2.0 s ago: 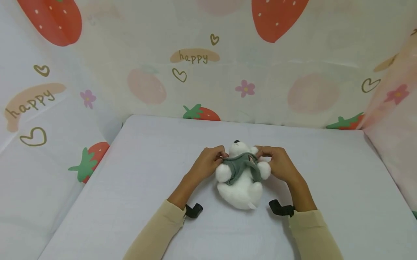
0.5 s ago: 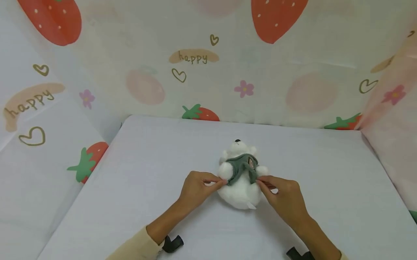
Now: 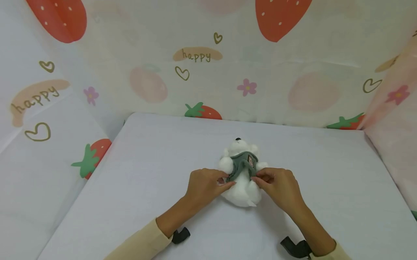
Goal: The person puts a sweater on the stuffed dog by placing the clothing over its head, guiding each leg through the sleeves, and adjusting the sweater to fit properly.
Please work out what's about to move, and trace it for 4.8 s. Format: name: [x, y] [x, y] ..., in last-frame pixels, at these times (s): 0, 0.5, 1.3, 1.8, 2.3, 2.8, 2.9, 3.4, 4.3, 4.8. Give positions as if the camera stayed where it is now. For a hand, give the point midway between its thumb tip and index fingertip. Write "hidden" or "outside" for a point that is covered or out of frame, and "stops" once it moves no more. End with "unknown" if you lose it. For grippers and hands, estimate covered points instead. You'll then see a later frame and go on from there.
left hand: [227, 178] [223, 178] [213, 178] [225, 167] [224, 168] [228, 168] [228, 167] [228, 169] [223, 158] [218, 162]
right hand: [248, 176] [252, 176] [255, 180] [252, 177] [265, 185] [248, 157] [239, 156] [235, 157] [253, 159] [255, 163]

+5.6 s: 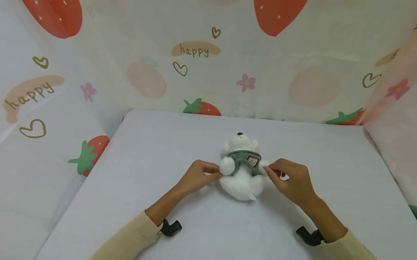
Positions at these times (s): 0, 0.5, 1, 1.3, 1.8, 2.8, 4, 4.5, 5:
white stuffed dog: [242, 169] [243, 169] [242, 169] [243, 169] [240, 168] [245, 150] [241, 172] [243, 175] [242, 176]
small green sweater: [244, 160] [245, 161] [244, 160] [245, 161] [242, 160] [246, 167] [251, 188] [225, 183] [225, 183]
left hand: [219, 170] [223, 173] [224, 172] [225, 172] [221, 161] [232, 154] [229, 159] [228, 160] [223, 158]
right hand: [259, 166] [252, 175] [253, 172] [255, 177] [258, 167] [248, 158] [254, 164] stops

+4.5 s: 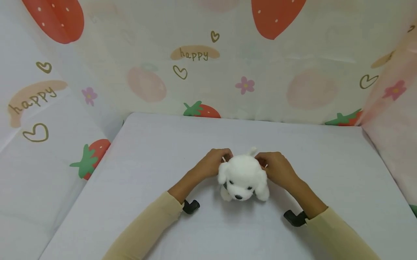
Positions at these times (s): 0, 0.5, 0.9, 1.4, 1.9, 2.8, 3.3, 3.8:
small green sweater: [225, 185] [225, 185] [225, 186] [231, 161] [232, 159] [235, 158] [237, 157] [233, 158]
left hand: [228, 161] [223, 160] [220, 172] [227, 183] [229, 179] [237, 169] [230, 173] [224, 166]
right hand: [251, 163] [254, 162] [257, 183] [251, 189] [251, 186] [251, 189] [257, 178] [254, 165]

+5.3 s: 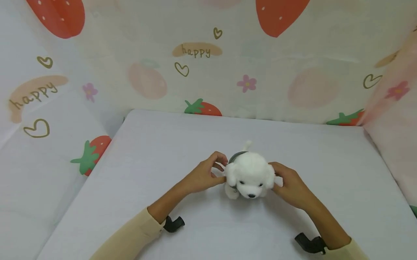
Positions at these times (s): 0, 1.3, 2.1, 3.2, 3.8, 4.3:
white stuffed dog: [250, 173] [252, 160] [250, 161] [248, 159] [248, 156] [248, 160]
small green sweater: [235, 157] [237, 170] [237, 147] [234, 171] [242, 171] [233, 171]
left hand: [224, 166] [233, 170] [230, 168] [228, 147] [230, 146] [229, 143]
right hand: [257, 171] [254, 170] [255, 166] [254, 148] [258, 151] [259, 150]

